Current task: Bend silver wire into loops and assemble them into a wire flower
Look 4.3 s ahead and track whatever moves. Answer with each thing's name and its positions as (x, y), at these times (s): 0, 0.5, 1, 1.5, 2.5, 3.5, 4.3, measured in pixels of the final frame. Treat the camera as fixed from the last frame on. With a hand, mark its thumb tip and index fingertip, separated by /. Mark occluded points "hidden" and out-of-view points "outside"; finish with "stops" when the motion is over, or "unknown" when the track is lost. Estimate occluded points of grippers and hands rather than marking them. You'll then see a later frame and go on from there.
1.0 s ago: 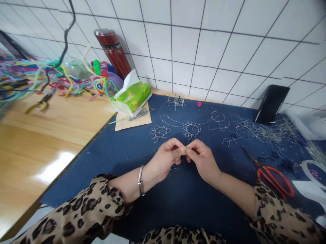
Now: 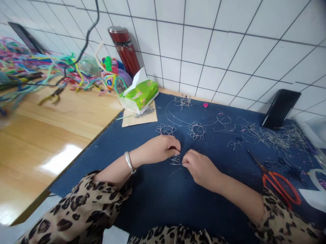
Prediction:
short silver wire piece: (181, 164) (184, 157) (191, 149) (191, 153) (193, 151) (192, 148) (178, 157)
left hand: (177, 152)/(180, 155) (179, 155)/(183, 159) (188, 150)/(191, 154) (187, 150)/(190, 154) (193, 151)/(190, 152) (192, 147)/(190, 149) (176, 153)/(181, 159)
right hand: (186, 163)/(185, 166) (191, 157)/(188, 160) (197, 152)/(193, 157) (194, 154)/(194, 156) (195, 152)/(195, 152) (195, 147)/(193, 149) (183, 168)/(185, 170)

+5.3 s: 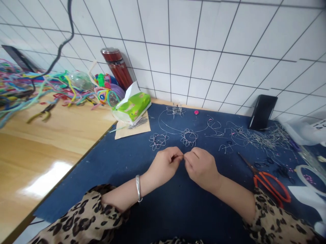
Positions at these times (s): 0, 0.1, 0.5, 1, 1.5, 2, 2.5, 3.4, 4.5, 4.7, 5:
left hand: (179, 157)/(182, 161) (181, 156)/(182, 160) (177, 159)/(182, 162) (178, 161)/(182, 163) (183, 156)/(179, 159) (181, 151)/(181, 156) (185, 158)/(182, 158) (184, 153)/(183, 157) (184, 159)/(179, 162) (184, 160)/(182, 159) (181, 157)/(181, 152)
right hand: (188, 158)/(188, 163) (189, 156)/(187, 161) (186, 161)/(186, 163) (185, 162)/(185, 164) (185, 156)/(185, 158) (186, 155)/(188, 158) (185, 156)/(188, 159) (187, 154)/(188, 157) (185, 158)/(184, 160) (186, 159)/(184, 158) (193, 154)/(190, 153)

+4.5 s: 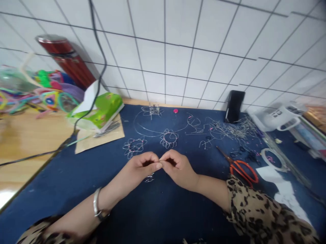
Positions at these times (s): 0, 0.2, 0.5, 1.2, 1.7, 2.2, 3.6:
short silver wire piece: (160, 162) (161, 162) (161, 157) (161, 163) (161, 164) (162, 165) (162, 169)
left hand: (162, 163)/(157, 167) (162, 165)/(161, 162) (159, 161)/(160, 155) (160, 163)/(161, 164) (160, 163)/(161, 165) (162, 166)/(162, 162) (163, 168)/(161, 172)
right hand: (162, 162)/(162, 164) (163, 163)/(162, 162) (170, 157)/(167, 156) (170, 158)/(167, 156) (166, 163)/(165, 157) (161, 171)/(166, 173) (163, 173)/(167, 179)

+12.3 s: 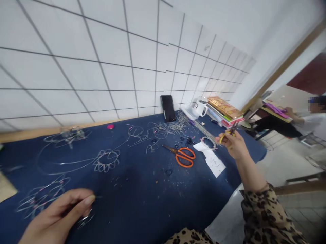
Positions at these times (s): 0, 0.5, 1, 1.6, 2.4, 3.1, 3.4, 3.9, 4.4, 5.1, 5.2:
short silver wire piece: hidden (89, 199) (87, 197) (91, 194) (95, 195) (93, 189) (94, 191) (66, 199) (73, 198) stops
yellow-handled needle-nose pliers: (229, 131) (137, 177) (107, 186) (108, 184) (108, 184) (108, 176) (107, 179) (112, 178) stops
right hand: (225, 134)/(225, 132) (131, 186)/(133, 184) (96, 197)/(101, 198) (95, 195)/(100, 197) (99, 195)/(103, 196) (97, 189)/(101, 190) (95, 193)/(100, 192) (115, 174)/(115, 169) (114, 175)/(115, 169) (115, 174)/(119, 170) (115, 174)/(120, 171)

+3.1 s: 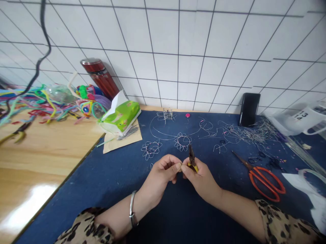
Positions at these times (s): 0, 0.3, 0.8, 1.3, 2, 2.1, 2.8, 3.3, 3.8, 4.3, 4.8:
short silver wire piece: (182, 165) (181, 167) (169, 163) (171, 164) (171, 165) (172, 165) (171, 167) (173, 169) (175, 167) (168, 162) (172, 166)
yellow-handled needle-nose pliers: (192, 161) (190, 162) (190, 162) (190, 163) (190, 165) (190, 165) (188, 166) (189, 169) (190, 166) stops
left hand: (182, 164)/(181, 166) (182, 165)/(180, 168) (169, 158)/(167, 161) (172, 158)/(170, 163) (172, 160)/(171, 165) (172, 159)/(171, 164) (170, 162)/(171, 165) (171, 166)/(176, 170) (172, 165)/(176, 168) (169, 156)/(167, 161) (172, 159)/(169, 165)
right hand: (184, 167)/(185, 169) (182, 169)/(183, 170) (193, 160)/(194, 156) (193, 161)/(194, 156) (193, 161)/(196, 159) (193, 161)/(197, 161) (191, 164)/(197, 166) (188, 169)/(195, 169) (188, 168)/(195, 166) (193, 161)/(195, 159) (194, 160)/(192, 158)

